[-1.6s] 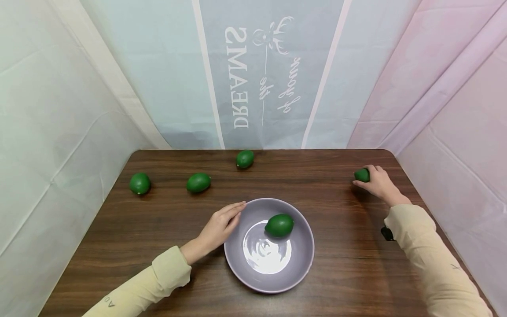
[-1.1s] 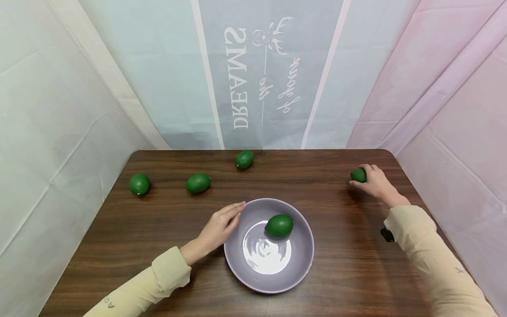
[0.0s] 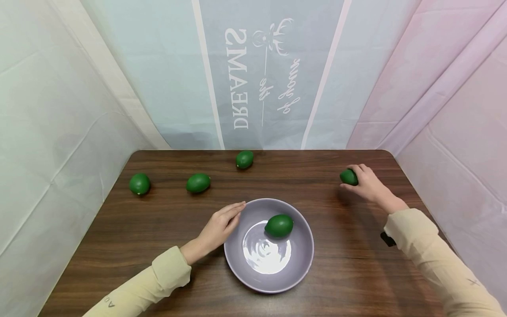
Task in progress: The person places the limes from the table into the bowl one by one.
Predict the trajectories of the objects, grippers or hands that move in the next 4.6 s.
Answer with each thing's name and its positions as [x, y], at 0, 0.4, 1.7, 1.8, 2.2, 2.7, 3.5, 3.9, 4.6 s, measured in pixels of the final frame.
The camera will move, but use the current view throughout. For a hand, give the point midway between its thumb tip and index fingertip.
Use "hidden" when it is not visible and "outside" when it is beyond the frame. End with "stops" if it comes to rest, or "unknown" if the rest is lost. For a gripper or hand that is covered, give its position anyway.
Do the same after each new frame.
green lime: [349, 177] [345, 179] [335, 184] [334, 185] [331, 190] [328, 192] [322, 193] [319, 196] [314, 205]
right hand: [351, 176] [346, 178] [334, 186] [334, 186] [330, 191] [326, 193] [320, 194] [316, 199] [311, 208]

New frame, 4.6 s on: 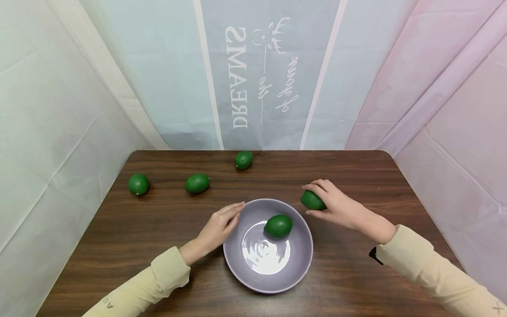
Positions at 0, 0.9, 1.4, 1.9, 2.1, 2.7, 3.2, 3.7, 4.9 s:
green lime: [313, 200] [307, 201] [303, 207] [300, 213] [298, 216] [294, 222] [291, 228] [289, 231] [283, 239]
right hand: [310, 203] [304, 204] [299, 210] [295, 217] [293, 220] [291, 227] [288, 234] [287, 237] [288, 242]

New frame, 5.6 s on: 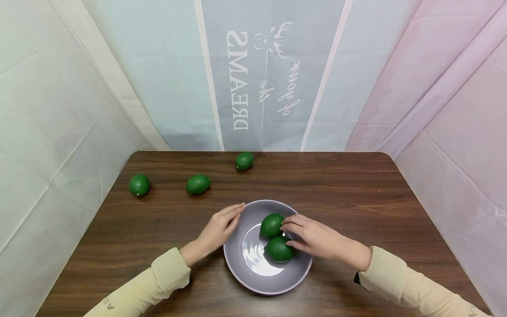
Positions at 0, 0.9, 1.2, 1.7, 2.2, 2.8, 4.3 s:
right hand: [288, 240] [293, 223] [294, 218] stops

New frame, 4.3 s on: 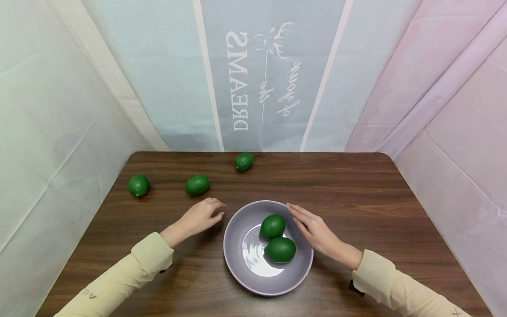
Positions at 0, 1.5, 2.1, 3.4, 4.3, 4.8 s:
left hand: [226, 211] [214, 196] [213, 191] [206, 181] stops

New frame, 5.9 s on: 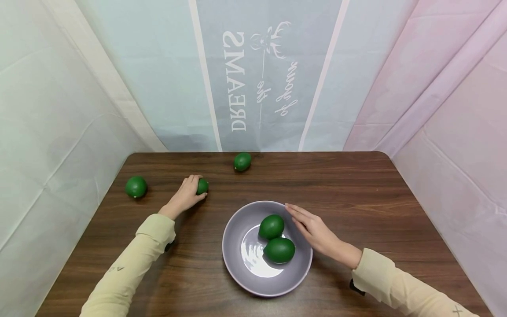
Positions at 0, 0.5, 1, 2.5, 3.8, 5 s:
green lime: [200, 186] [202, 188] [203, 190] [207, 194] [218, 200] [232, 209]
left hand: [206, 186] [208, 188] [209, 189] [215, 193] [226, 200] [241, 210]

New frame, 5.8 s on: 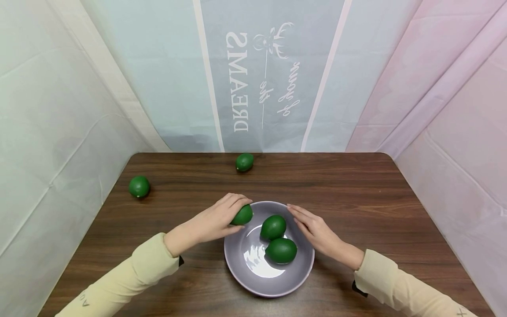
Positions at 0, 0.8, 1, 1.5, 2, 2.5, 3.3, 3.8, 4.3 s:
green lime: [242, 215] [249, 222] [250, 224] [252, 231] [253, 234] [254, 238] stops
left hand: [251, 216] [259, 225] [260, 228] [262, 234] [261, 238] [261, 240] [255, 226] [246, 216] [237, 210]

